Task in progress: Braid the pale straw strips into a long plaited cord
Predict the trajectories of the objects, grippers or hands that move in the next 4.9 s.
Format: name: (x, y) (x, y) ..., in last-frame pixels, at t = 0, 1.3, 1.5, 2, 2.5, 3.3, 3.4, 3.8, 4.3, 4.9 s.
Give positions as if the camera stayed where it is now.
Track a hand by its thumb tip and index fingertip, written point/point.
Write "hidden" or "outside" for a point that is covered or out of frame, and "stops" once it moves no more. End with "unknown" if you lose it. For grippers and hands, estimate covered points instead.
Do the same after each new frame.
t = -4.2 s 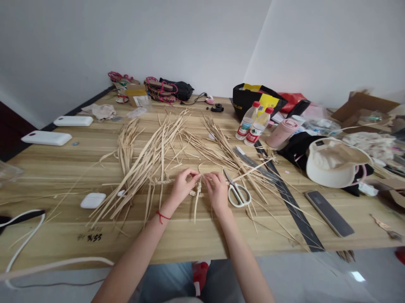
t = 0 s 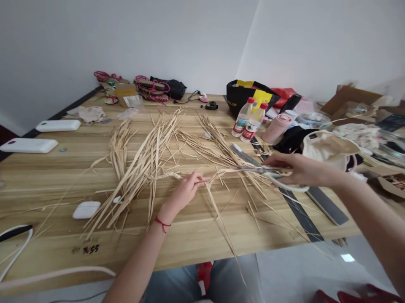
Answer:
long pale straw strip: (224, 227) (224, 226) (224, 226) (224, 226) (223, 226) (218, 239) stops

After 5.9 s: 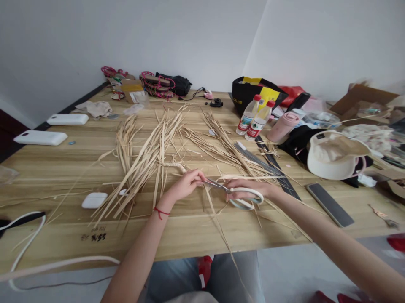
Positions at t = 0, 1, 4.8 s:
white-handled scissors: (234, 192) (232, 195) (222, 188)
long pale straw strip: (221, 231) (220, 229) (207, 210)
left hand: (203, 183)/(205, 182) (201, 183)/(199, 183) (233, 188)/(232, 190)

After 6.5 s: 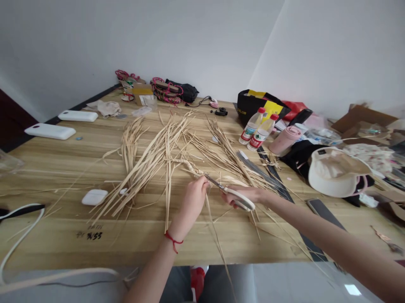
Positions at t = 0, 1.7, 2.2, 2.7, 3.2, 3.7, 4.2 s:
white-handled scissors: (229, 193) (222, 195) (224, 196) (263, 205) (264, 202) (253, 200) (248, 193)
left hand: (209, 184)/(209, 190) (231, 196)/(231, 198) (236, 200)/(234, 200) (264, 268)/(231, 194) (165, 247)/(162, 229) (172, 215)/(167, 200) (211, 172)/(213, 167)
right hand: (228, 204)/(230, 202) (218, 205)/(222, 203) (221, 206)/(224, 206) (238, 203)/(244, 208) (253, 202)/(261, 205) (253, 203)/(252, 199) (249, 194)/(249, 185)

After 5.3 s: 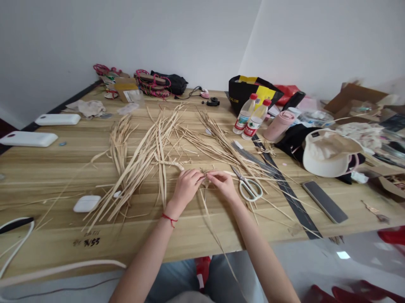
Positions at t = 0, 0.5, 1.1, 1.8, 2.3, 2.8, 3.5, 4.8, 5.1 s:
long pale straw strip: (214, 230) (215, 228) (215, 227) (222, 225) (221, 224) (221, 225) (221, 224) (236, 227) (235, 226)
left hand: (204, 179)/(205, 179) (205, 178)/(206, 179) (205, 178)/(205, 178) (208, 181)/(209, 183) (207, 180)/(207, 180) (199, 172)/(197, 172) (196, 170)/(195, 170) (198, 170)/(201, 168) (202, 172)/(202, 166)
right hand: (209, 177)/(208, 176) (210, 178)/(210, 179) (213, 176)/(210, 177) (213, 182)/(211, 182) (215, 176)/(210, 179) (218, 176)/(214, 177) (221, 174)/(219, 174) (224, 172)/(231, 177) (218, 175)/(225, 179)

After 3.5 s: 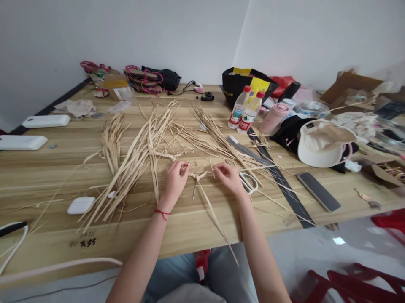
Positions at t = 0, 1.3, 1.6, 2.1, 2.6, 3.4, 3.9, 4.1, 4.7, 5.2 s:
long pale straw strip: (216, 219) (230, 221) (229, 220) (229, 219) (208, 223) (224, 222) (226, 224) (225, 222) (227, 219) (224, 219)
left hand: (190, 167)/(189, 167) (190, 167)/(194, 164) (195, 169)/(195, 162) (193, 169)/(193, 168) (199, 172)/(200, 173) (198, 173)/(199, 174) (199, 172)/(199, 178) (198, 171)/(199, 178) (197, 174)/(205, 165) (198, 173)/(199, 174)
right hand: (215, 170)/(214, 170) (217, 167)/(225, 172) (211, 171)/(219, 175) (205, 176)/(214, 178) (204, 177)/(201, 174) (202, 175)/(201, 176) (202, 179)/(199, 178) (203, 178)/(200, 178) (213, 168)/(213, 168) (212, 168)/(212, 168)

